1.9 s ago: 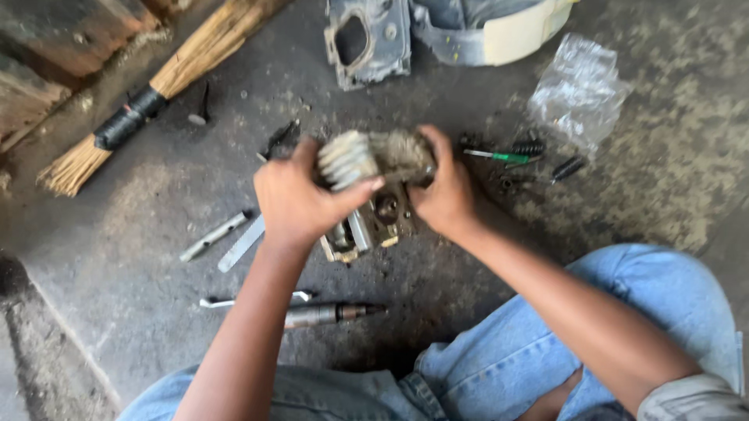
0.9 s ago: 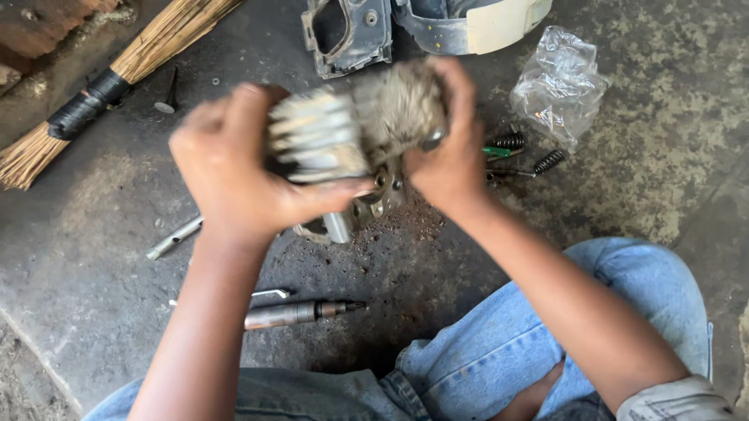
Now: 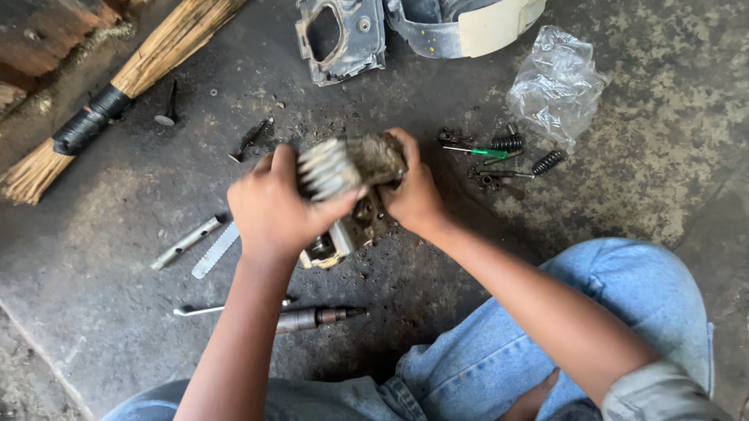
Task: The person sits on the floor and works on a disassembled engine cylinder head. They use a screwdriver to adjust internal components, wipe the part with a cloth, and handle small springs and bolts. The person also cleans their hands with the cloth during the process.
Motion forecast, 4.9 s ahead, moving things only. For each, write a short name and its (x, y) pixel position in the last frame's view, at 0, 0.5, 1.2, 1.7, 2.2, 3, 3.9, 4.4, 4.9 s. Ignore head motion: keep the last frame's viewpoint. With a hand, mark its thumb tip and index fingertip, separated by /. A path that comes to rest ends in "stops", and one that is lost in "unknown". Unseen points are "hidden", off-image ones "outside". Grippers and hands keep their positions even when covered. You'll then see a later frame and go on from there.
finned metal cylinder head: (349, 189) (357, 161) (324, 176) (282, 174) (330, 181) (368, 221) (394, 139) (389, 147) (388, 147)
left hand: (367, 186)/(296, 178) (376, 212)/(280, 161) (310, 149)/(263, 145) (245, 123)/(223, 152) (275, 127)/(256, 151) (293, 178)/(335, 201) (244, 134)/(291, 123) (361, 187)/(339, 128) (347, 166)/(313, 138)
right hand: (373, 187)/(389, 132) (363, 164)/(413, 94) (372, 180)/(370, 122) (352, 180)/(342, 190) (365, 154)/(372, 173) (396, 135)/(396, 158) (449, 100)/(430, 113) (447, 100)/(443, 115) (482, 136)/(435, 142)

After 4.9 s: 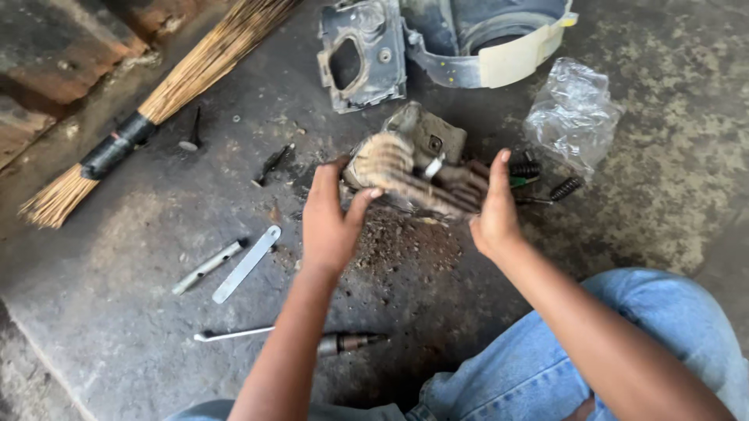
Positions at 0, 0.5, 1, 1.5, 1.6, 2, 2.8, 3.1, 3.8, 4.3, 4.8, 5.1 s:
finned metal cylinder head: (415, 167) (380, 230) (404, 247) stops
grey cloth rag: hidden hidden hidden hidden outside (599, 374) (452, 257) (473, 222) (548, 306) (574, 244) (485, 244) (436, 316)
left hand: (379, 187)/(344, 159) (333, 187)/(306, 216) (337, 189)/(318, 211) (286, 159)/(309, 181) (247, 158)/(327, 161) (200, 374)/(404, 248) (313, 256)/(314, 261) (270, 231)/(309, 284) (516, 280)/(515, 259) (468, 227)/(474, 230) (341, 209)/(379, 198) (317, 239)/(383, 219)
right hand: (507, 156)/(458, 161) (439, 168)/(409, 194) (459, 174)/(476, 164) outside/(667, 388) outside (649, 348)/(640, 298) (596, 219)/(549, 182) (601, 173)/(572, 165) (591, 247)/(620, 183) (664, 171)/(654, 122) (662, 150)/(641, 128) (507, 202)/(489, 188)

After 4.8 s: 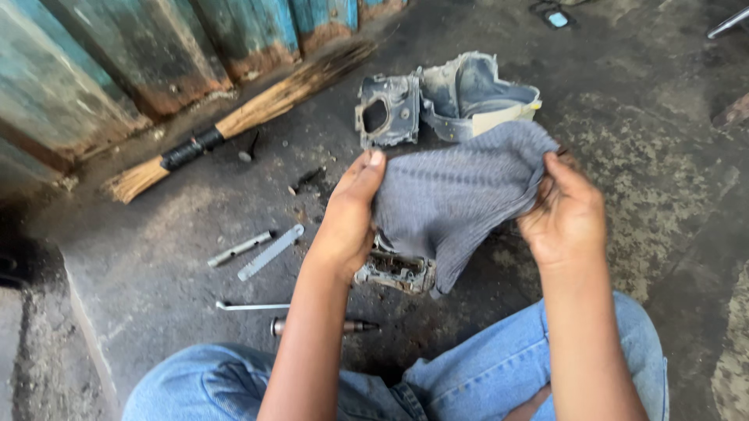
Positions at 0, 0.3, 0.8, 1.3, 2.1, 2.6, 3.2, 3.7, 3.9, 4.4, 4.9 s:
grey cloth rag: (456, 196) (425, 206) (498, 217) (481, 208) (456, 208) (481, 230) (526, 222) (503, 244) (525, 234) (480, 247) (507, 218)
left hand: (378, 153)/(399, 156) (371, 150)/(405, 146) (344, 146)/(368, 159) (353, 173)/(406, 126) (564, 300)/(498, 167) (357, 190)/(378, 135) (317, 172)/(397, 121) (476, 226)/(472, 142) (416, 202)/(479, 152) (397, 205)/(435, 139) (397, 185)/(441, 145)
right hand: (553, 153)/(542, 141) (476, 205)/(465, 197) (536, 183)/(533, 162) (465, 218)/(465, 199) (492, 188)/(465, 186) (450, 227)/(453, 209) (479, 212)/(464, 200) (473, 233)/(463, 210) (525, 185)/(478, 164) (450, 219)/(448, 182) (516, 187)/(482, 184)

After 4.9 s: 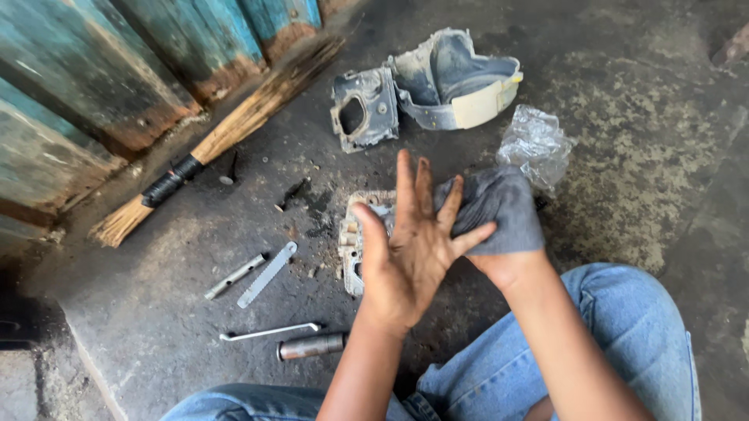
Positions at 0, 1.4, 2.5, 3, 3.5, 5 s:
grey cloth rag: (497, 210) (501, 219) (540, 221) (538, 218) (499, 221) (460, 215)
left hand: (351, 208)/(404, 149) (476, 262)/(431, 166) (387, 217)/(456, 168) (389, 217)/(459, 175) (416, 234)/(436, 176) (448, 252)/(446, 220)
right hand: (502, 176)/(465, 178) (458, 206)/(458, 203) (527, 173)/(513, 160) (535, 182)/(525, 159) (468, 229)/(485, 192) (503, 221)/(485, 204)

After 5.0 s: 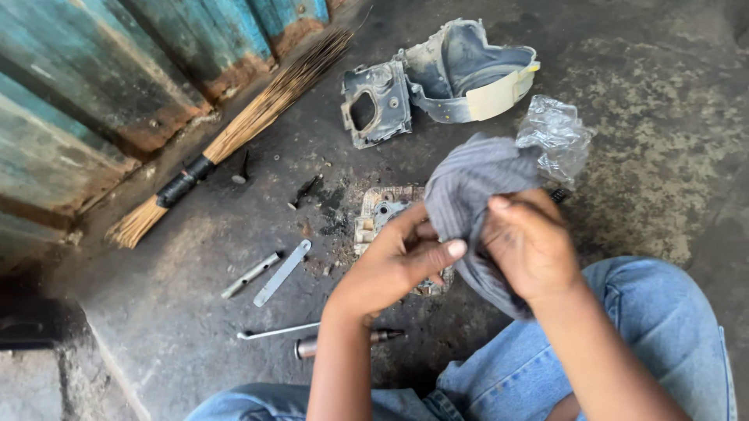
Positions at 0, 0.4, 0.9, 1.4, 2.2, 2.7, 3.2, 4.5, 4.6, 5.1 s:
grey cloth rag: (470, 205) (469, 204) (472, 254) (630, 223) (482, 243) (435, 207) (442, 250) (414, 210) (413, 212) (413, 225)
left hand: (460, 243)/(457, 210) (391, 220)/(439, 183) (472, 297)/(481, 271) (367, 298)/(417, 168) (440, 227)/(441, 238) (419, 226)/(423, 212) (444, 252)/(433, 207) (329, 211)/(327, 214) (343, 219)/(342, 220) (368, 223)/(361, 230)
right hand: (515, 209)/(496, 193) (503, 200)/(469, 188) (513, 213)/(474, 224) (720, 145)/(679, 144) (533, 209)/(522, 197) (450, 237)/(438, 212) (451, 211)/(442, 210) (433, 224)/(415, 208) (432, 225)/(413, 210) (436, 240)/(417, 229)

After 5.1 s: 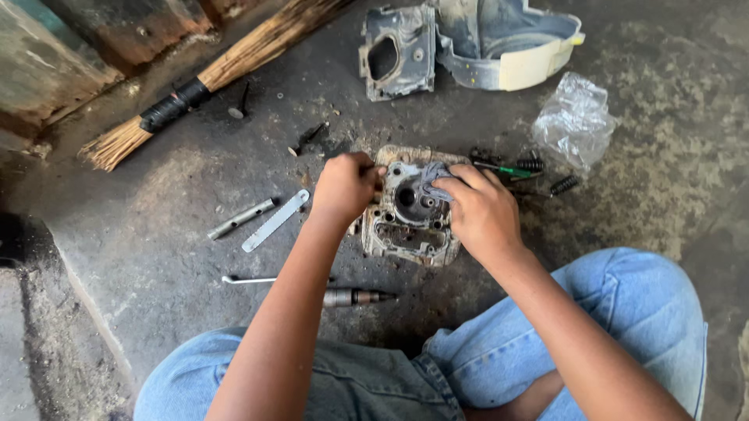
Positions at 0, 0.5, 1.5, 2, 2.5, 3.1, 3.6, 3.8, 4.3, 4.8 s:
grey cloth rag: (435, 181) (461, 223) (416, 222) (387, 153) (438, 220) (436, 168) (446, 153) (455, 156) (447, 144) (484, 195)
left hand: (385, 172)/(374, 179) (383, 164)/(371, 167) (377, 163)/(369, 165) (369, 165)/(368, 171) (370, 167)/(366, 174) (362, 172)/(354, 177) (370, 170)/(367, 175) stops
right hand: (456, 201)/(440, 185) (450, 221)/(455, 199) (443, 250)/(416, 239) (395, 165)/(388, 148) (436, 259)/(416, 255) (442, 199)/(445, 177) (462, 171)/(452, 144) (477, 185)/(463, 160) (453, 157)/(457, 134) (481, 155)/(488, 146)

